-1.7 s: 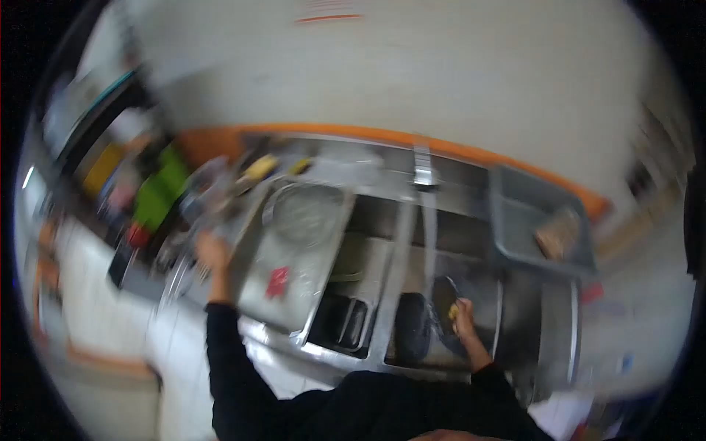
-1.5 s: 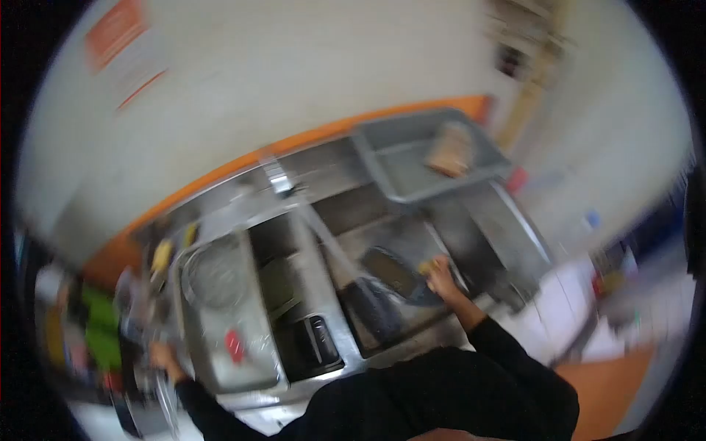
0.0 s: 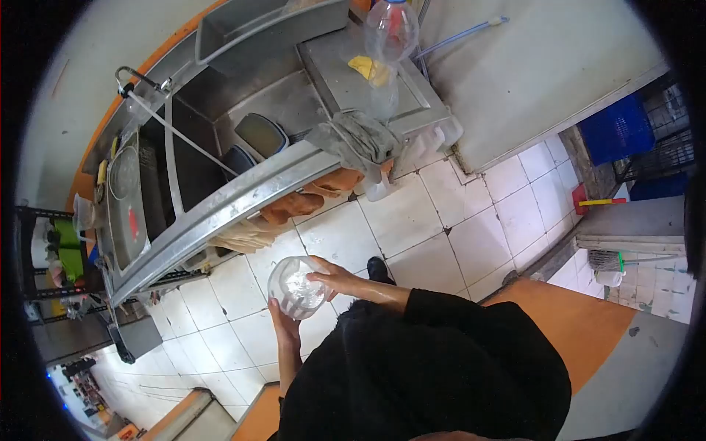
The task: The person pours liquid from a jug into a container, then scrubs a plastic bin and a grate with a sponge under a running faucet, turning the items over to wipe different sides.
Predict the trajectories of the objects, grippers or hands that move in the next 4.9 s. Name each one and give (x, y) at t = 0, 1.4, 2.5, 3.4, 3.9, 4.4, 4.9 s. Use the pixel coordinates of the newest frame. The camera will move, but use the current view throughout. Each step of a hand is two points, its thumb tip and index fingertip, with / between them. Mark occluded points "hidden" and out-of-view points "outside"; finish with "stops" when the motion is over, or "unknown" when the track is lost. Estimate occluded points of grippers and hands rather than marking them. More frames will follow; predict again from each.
clear plastic tub: (298, 287) hidden (373, 208) (368, 179) (368, 186) (378, 153) (282, 149)
jug of green dish soap: hidden hidden (557, 136) (476, 102) (455, 102) (491, 89) (500, 134)

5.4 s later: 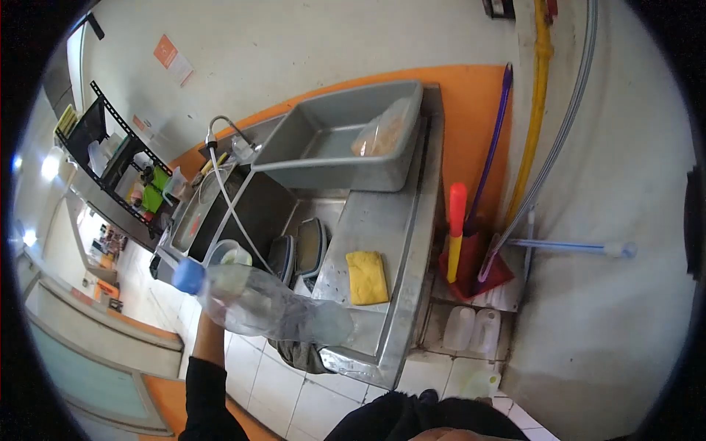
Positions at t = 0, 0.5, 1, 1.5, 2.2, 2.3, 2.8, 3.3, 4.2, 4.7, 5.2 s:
clear plastic tub: (229, 257) (237, 240) (230, 217) (237, 216) (238, 216) (240, 215) (244, 214) (319, 232) (344, 237) stops
jug of green dish soap: (479, 386) (481, 374) (347, 381) (347, 381) (347, 381) (347, 381) (347, 381) hidden hidden hidden hidden
yellow sponge: (366, 277) (366, 277) (366, 277) (366, 277) (366, 277) (366, 277) (366, 277) (363, 268) (338, 215) (301, 204) (278, 196)
clear bottle with blue cap: (265, 305) (265, 305) (234, 303) (304, 166) (368, 148) stops
gray rag: (300, 355) (300, 355) (300, 355) (300, 355) (300, 355) (300, 355) (335, 331) (299, 316) stops
dark gray plastic bin: (281, 259) (281, 259) (281, 259) (281, 259) (281, 259) (281, 259) (281, 259) (281, 259) (302, 272) (281, 254) (269, 224)
left hand: (213, 266)/(231, 258) (223, 244)/(240, 241) (230, 219)/(240, 217) (236, 216)/(246, 217) (237, 217)/(247, 217) (239, 217)/(249, 216) (243, 215)/(252, 217) (309, 226)/(325, 231) (295, 282)/(295, 282) (275, 257)/(274, 256) (258, 232)/(256, 217)
right hand: (472, 399)/(477, 402) (487, 377)/(493, 378) (163, 280)/(182, 245) (253, 80)/(276, 77) (244, 199)/(244, 162) (250, 287)/(258, 258) (367, 356)/(358, 342) (362, 277)/(374, 249) (321, 220)/(349, 209) (390, 238)/(405, 231) (375, 223)/(385, 223)

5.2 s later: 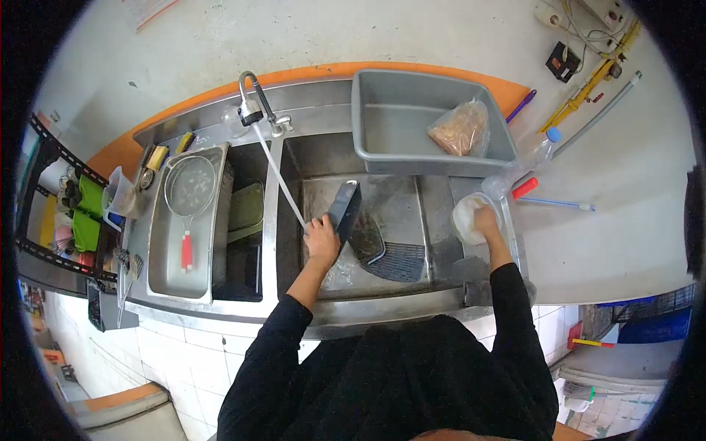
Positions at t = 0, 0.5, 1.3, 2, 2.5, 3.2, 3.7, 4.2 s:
yellow sponge: (416, 191) (367, 185) (348, 194) (333, 201) (331, 204) (327, 207) (321, 243) hidden
dark gray plastic bin: (343, 218) (369, 234) (327, 216) (340, 237) (331, 235) (327, 226) (327, 216) (336, 222)
left hand: (333, 232)/(323, 214) (355, 247)/(347, 225) (322, 222)/(313, 217) (329, 239)/(322, 231) (326, 239)/(313, 229) (317, 233)/(306, 224) (313, 221)/(313, 222) (323, 225)/(318, 222)
right hand: (473, 202)/(473, 200) (368, 190)/(371, 183) (336, 243)/(340, 241) (342, 201)/(339, 194) (340, 208)/(342, 198) (330, 210)/(333, 197) (318, 240)/(317, 232) (324, 217)/(322, 198)

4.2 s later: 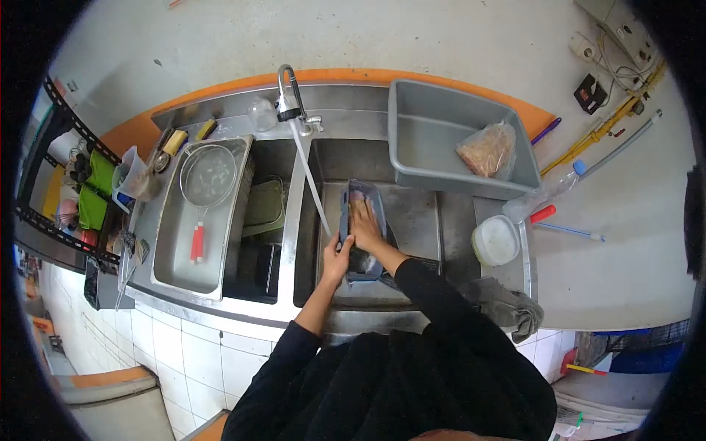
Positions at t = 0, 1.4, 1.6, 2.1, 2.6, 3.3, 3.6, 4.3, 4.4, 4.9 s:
yellow sponge: hidden (403, 267) (395, 272) (408, 235) (401, 249) (390, 273) (390, 273) (381, 283) (385, 285) (388, 287)
dark gray plastic bin: (363, 232) (332, 268) (332, 268) (333, 265) (334, 260) (327, 281) stops
gray and white drip tray: hidden (380, 229) (378, 229) (381, 202) (383, 198) (340, 231) (341, 229) (328, 241) (333, 241) (340, 240)
left hand: (349, 233)/(342, 229) (338, 270)/(333, 266) (334, 274)/(330, 270) (347, 259)/(333, 256) (350, 249)/(346, 252) (338, 224)/(329, 197) (345, 224)/(348, 203) (348, 244)/(346, 221) (349, 248)/(350, 226) (348, 245)/(343, 223)
right hand: (348, 224)/(348, 205) (390, 253)/(402, 244) (386, 258)/(393, 255) (392, 220)/(397, 229) (398, 222)/(412, 207) (378, 248)/(377, 240) (378, 248)/(376, 244) (372, 256)/(372, 258) (376, 259)/(375, 259) (380, 262)/(379, 257)

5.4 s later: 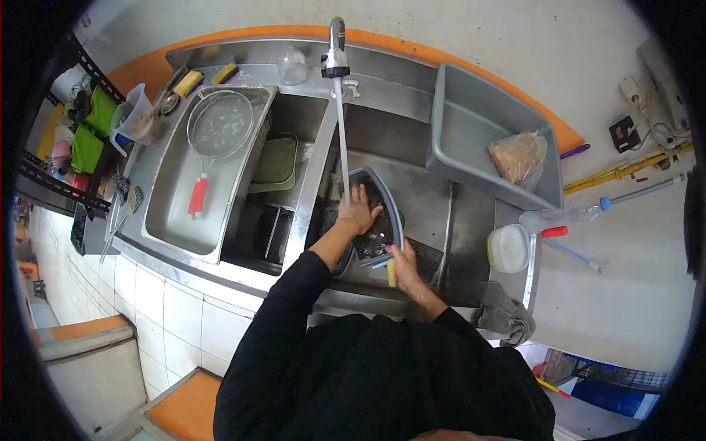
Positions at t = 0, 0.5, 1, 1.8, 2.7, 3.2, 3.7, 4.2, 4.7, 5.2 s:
yellow sponge: (392, 272) (386, 265) (393, 260) (385, 244) (379, 242) (376, 247) (377, 256) (384, 259) (380, 256) (385, 250)
dark gray plastic bin: (341, 258) (341, 258) (341, 258) (340, 251) (371, 265) (371, 265) (371, 265) (371, 265) hidden hidden
gray and white drip tray: (373, 218) (370, 214) (377, 215) (372, 200) (368, 195) (363, 197) (362, 203) (364, 213) (354, 222) (359, 211)
left hand: (381, 205)/(363, 182) (375, 229)/(381, 208) (364, 234)/(367, 233) (344, 219)/(346, 221) (346, 211)/(348, 205) (371, 207)/(374, 193) (357, 194)/(354, 183) (354, 221)/(352, 216) (359, 222)/(353, 215) (377, 196)/(373, 182)
right hand: (389, 244)/(390, 237) (387, 235)/(385, 238) (391, 232)/(390, 236) (385, 213)/(386, 218) (378, 210)/(383, 212) (375, 216)/(379, 216) (375, 223)/(377, 222) (382, 225)/(385, 226) (373, 231)/(378, 229) (379, 222)/(384, 220)

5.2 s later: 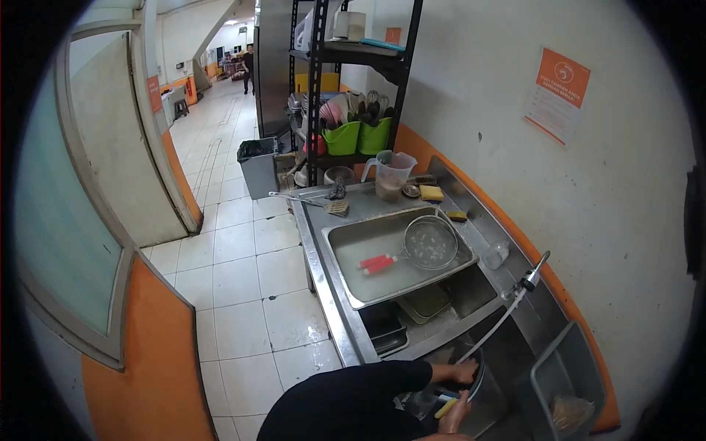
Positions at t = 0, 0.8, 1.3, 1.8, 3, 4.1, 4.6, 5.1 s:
gray and white drip tray: (458, 373) (458, 373) (460, 370) (463, 378) (459, 374) (461, 376) (453, 374) (442, 380)
left hand: (470, 375)/(475, 365) (466, 376)/(469, 370) (468, 366)/(469, 358) (461, 389)/(466, 390) (460, 364)/(464, 357) (465, 384)/(470, 376) (467, 368)/(463, 357) (444, 371)/(447, 366)
right hand: (464, 388)/(463, 390) (463, 389)/(460, 390) (459, 390)/(461, 394) (465, 390)/(463, 395) (461, 392)/(464, 397) (462, 390)/(462, 395) (459, 391)/(457, 394) (449, 394)/(441, 401)

